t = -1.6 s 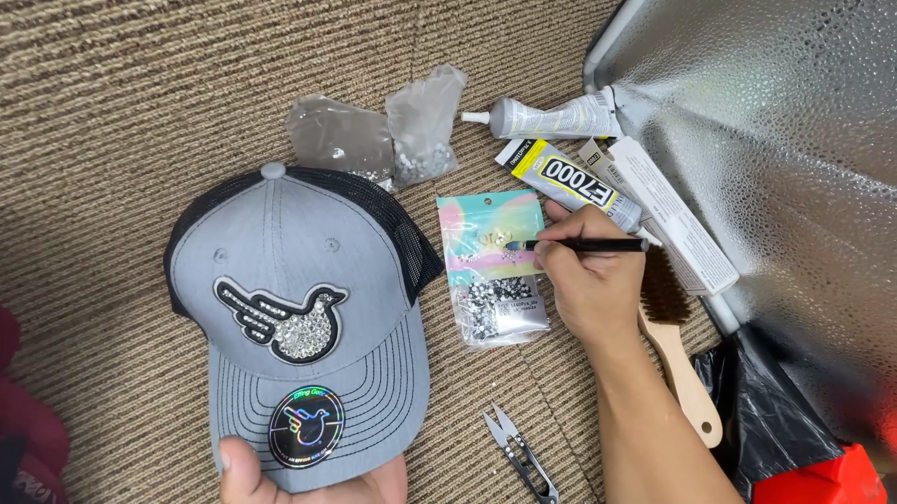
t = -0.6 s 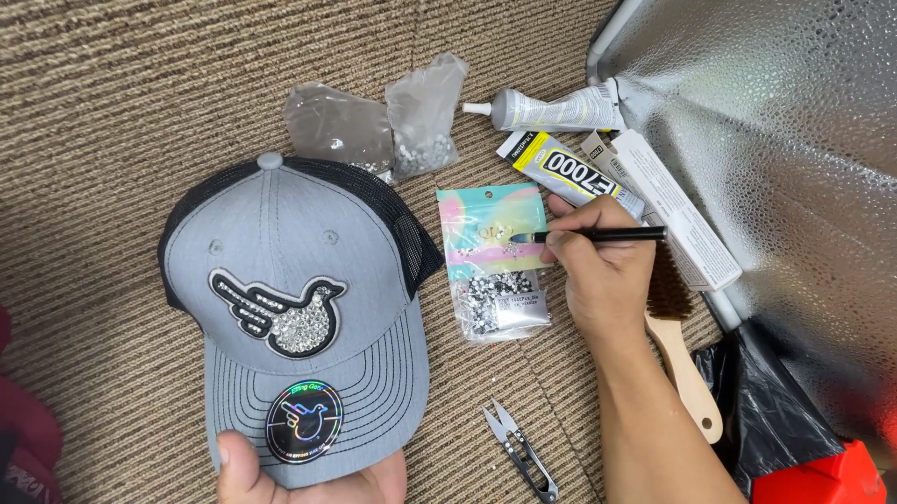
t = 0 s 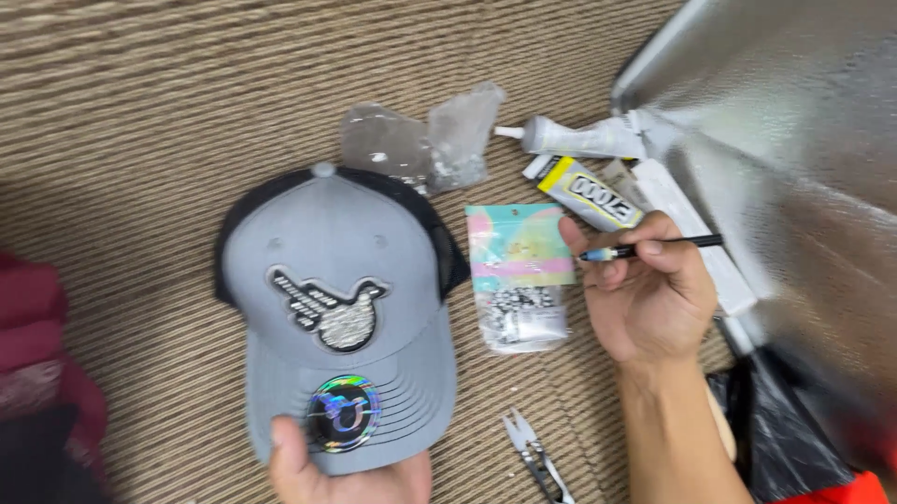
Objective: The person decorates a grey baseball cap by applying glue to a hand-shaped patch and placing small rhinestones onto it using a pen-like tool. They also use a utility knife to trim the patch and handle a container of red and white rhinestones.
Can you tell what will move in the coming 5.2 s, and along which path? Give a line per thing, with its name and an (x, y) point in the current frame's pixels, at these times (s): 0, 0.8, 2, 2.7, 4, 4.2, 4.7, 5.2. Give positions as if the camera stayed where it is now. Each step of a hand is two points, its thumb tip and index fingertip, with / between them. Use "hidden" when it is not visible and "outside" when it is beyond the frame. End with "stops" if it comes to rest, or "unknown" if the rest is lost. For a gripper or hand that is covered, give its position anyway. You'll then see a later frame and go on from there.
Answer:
grey baseball cap with rhinestone patch: (341, 311) (327, 319) (302, 320) (300, 318) (398, 389) (394, 405) (388, 386) (388, 383)
black rhinestone picker pen with blue tip: (650, 248) (493, 331) (472, 332) (474, 326) (542, 334) (529, 343) (516, 338) (516, 333)
left hand: (292, 410)/(317, 324) (234, 425)/(259, 319) (212, 407)/(244, 295) (209, 400)/(244, 285) outside/(342, 352) outside/(345, 372) outside/(340, 356) outside/(336, 355)
right hand: (645, 254)/(637, 257) (464, 321)/(456, 323) (451, 310)/(452, 304) (451, 303)/(459, 294) (483, 332)/(492, 318) (466, 342)/(478, 327) (457, 333)/(468, 322) (459, 326)/(467, 319)

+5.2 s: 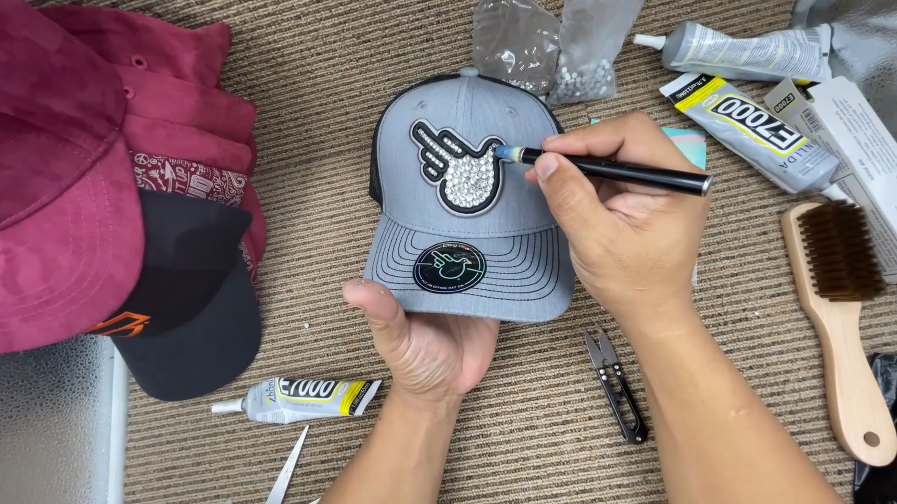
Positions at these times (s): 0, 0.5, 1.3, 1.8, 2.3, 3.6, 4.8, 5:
black rhinestone picker pen with blue tip: (603, 168) (602, 170) (629, 164) (607, 178) (600, 187) (613, 181) (604, 183) (637, 170)
left hand: (351, 288)/(430, 173) (353, 283)/(426, 171) (359, 282)/(422, 180) (364, 281)/(429, 183) (367, 284)/(427, 183) (367, 282)/(420, 188) (368, 278)/(420, 185) (371, 269)/(415, 192)
right hand: (544, 152)/(555, 149) (545, 152)/(554, 150) (570, 145)/(584, 147) (551, 161)/(559, 162) (546, 168)/(550, 167) (558, 160)/(572, 158) (549, 164)/(559, 164) (586, 150)/(600, 143)

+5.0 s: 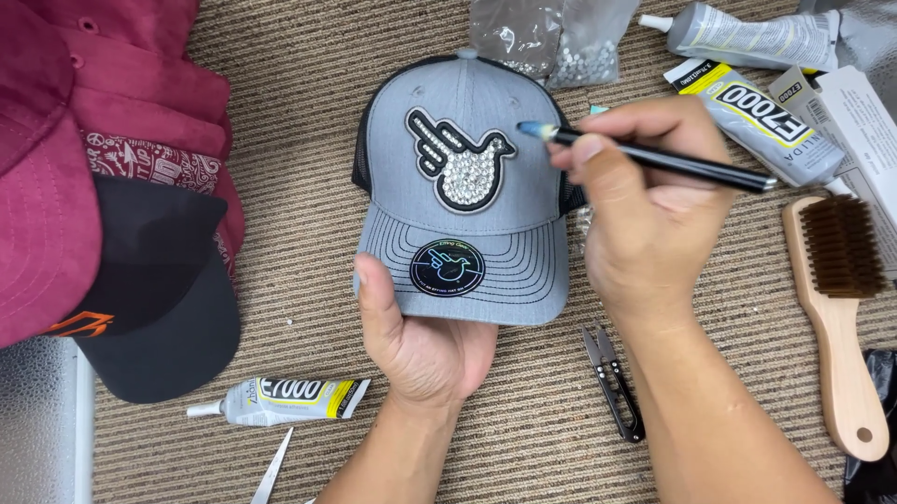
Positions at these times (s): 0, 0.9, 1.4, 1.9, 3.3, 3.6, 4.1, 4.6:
grey baseball cap with rhinestone patch: (462, 186) (464, 197) (464, 197) (472, 182) (507, 204) (503, 196) (485, 182) (492, 191)
black rhinestone picker pen with blue tip: (645, 155) (787, 389) (792, 374) (782, 360) (839, 331) (837, 334) (794, 330) (795, 325)
left hand: (361, 260)/(407, 176) (426, 305)/(328, 273) (449, 352)/(372, 270) (428, 301)/(389, 244) (459, 291)/(411, 251) (443, 293)/(405, 255) (422, 290)/(392, 258) (441, 290)/(393, 247)
right hand: (593, 133)/(606, 126) (693, 327)/(718, 287) (691, 349)/(739, 289) (658, 342)/(723, 292) (666, 339)/(723, 284) (667, 339)/(724, 283) (655, 334)/(713, 280) (657, 336)/(715, 284)

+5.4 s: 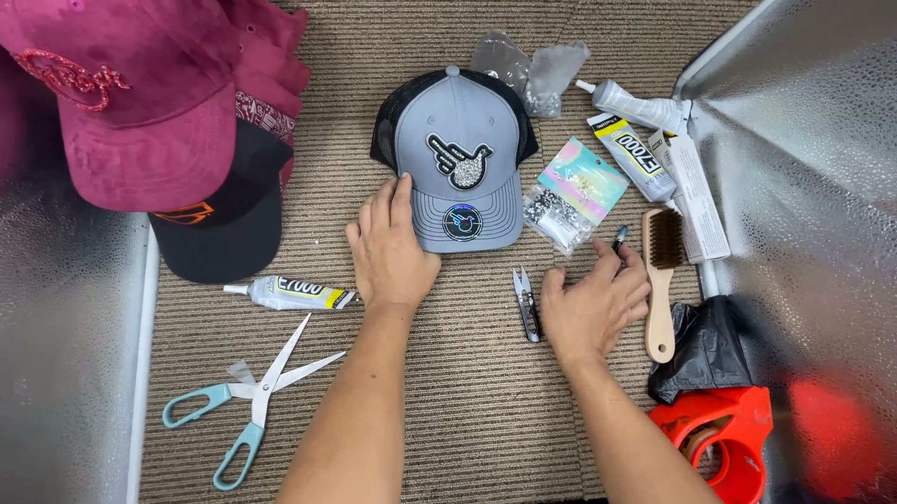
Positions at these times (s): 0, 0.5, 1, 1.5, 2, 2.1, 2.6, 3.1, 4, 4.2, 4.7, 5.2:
grey baseball cap with rhinestone patch: (454, 158) (454, 158) (454, 158) (454, 158) (449, 147) (446, 161) (446, 175) stops
small black thread snips: (526, 305) (526, 305) (526, 305) (526, 305) (526, 306) (522, 308) (580, 204) (536, 112) (524, 125) stops
left hand: (417, 237)/(407, 176) (428, 233)/(406, 180) (458, 243)/(404, 178) (453, 244)/(402, 174) (414, 217)/(395, 186) (390, 212)/(383, 189) (374, 210)/(369, 188) (381, 207)/(378, 190) (387, 202)/(379, 192) stops
right hand: (558, 277)/(596, 247) (559, 276)/(595, 247) (557, 275)/(594, 247) (554, 275)/(594, 246) (544, 304)/(506, 309) (543, 302)/(512, 313) (555, 199)/(574, 190) (514, 120)/(531, 102) (501, 124)/(520, 110) stops

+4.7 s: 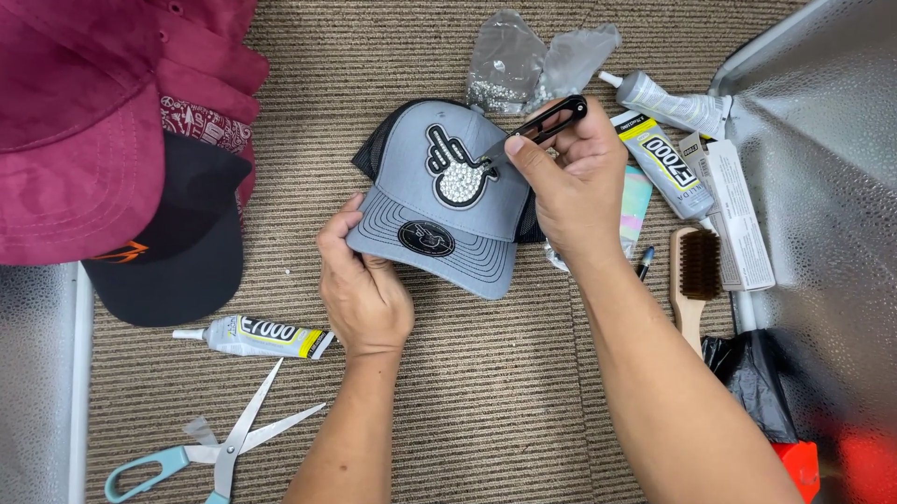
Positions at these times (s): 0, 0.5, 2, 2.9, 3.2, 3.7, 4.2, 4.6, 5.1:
grey baseball cap with rhinestone patch: (443, 193) (442, 193) (438, 190) (437, 188) (439, 189) (462, 209) (475, 206) (472, 209) (465, 193)
small black thread snips: (534, 132) (534, 134) (536, 129) (538, 127) (538, 129) (741, 154) (545, 352) stops
left hand: (362, 236)/(355, 217) (363, 234)/(355, 216) (363, 234)/(354, 211) (363, 232)/(354, 210) (363, 233)/(355, 210) (409, 249)/(370, 243) (415, 246)/(383, 247) (410, 247)/(379, 250) (420, 251)/(382, 247)
right hand: (507, 131)/(533, 116) (507, 133)/(534, 117) (510, 136)/(539, 125) (516, 132)/(547, 125) (514, 135)/(545, 125) (716, 154)/(731, 143) (548, 373)/(551, 333) (516, 330)/(533, 280) (552, 312)/(546, 297)

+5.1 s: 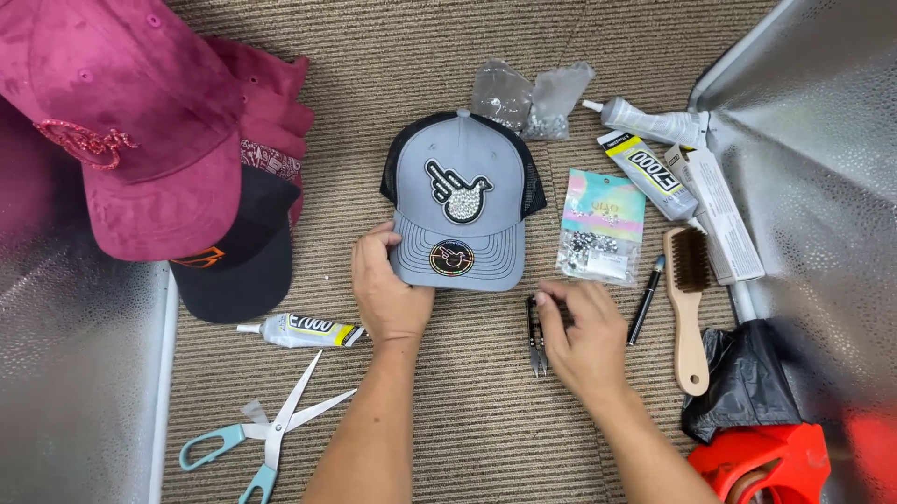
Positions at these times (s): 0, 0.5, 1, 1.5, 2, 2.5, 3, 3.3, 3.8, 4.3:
E7000 glue tube: (308, 330) (308, 330) (308, 330) (308, 330) (308, 330) (308, 330) (291, 331) (316, 321) (422, 366) (464, 355)
small white glue tube cap: (248, 328) (248, 328) (248, 328) (248, 328) (248, 328) (248, 328) hidden hidden hidden (392, 385)
left hand: (429, 248)/(398, 244) (429, 255)/(403, 239) (422, 265)/(416, 239) (433, 261)/(421, 233) (442, 271)/(426, 228) (453, 278)/(423, 229) (247, 352)/(269, 322) (267, 362)/(283, 325) (376, 395)/(379, 353) (404, 397)/(400, 368)
right hand: (540, 294)/(535, 282) (525, 301)/(539, 300) (509, 303)/(524, 287) (510, 301)/(520, 282) (516, 298)/(525, 280) (526, 288)/(535, 291) (526, 296)/(536, 298) (512, 311)/(518, 303) (426, 370)/(435, 352) (450, 363)/(445, 338)

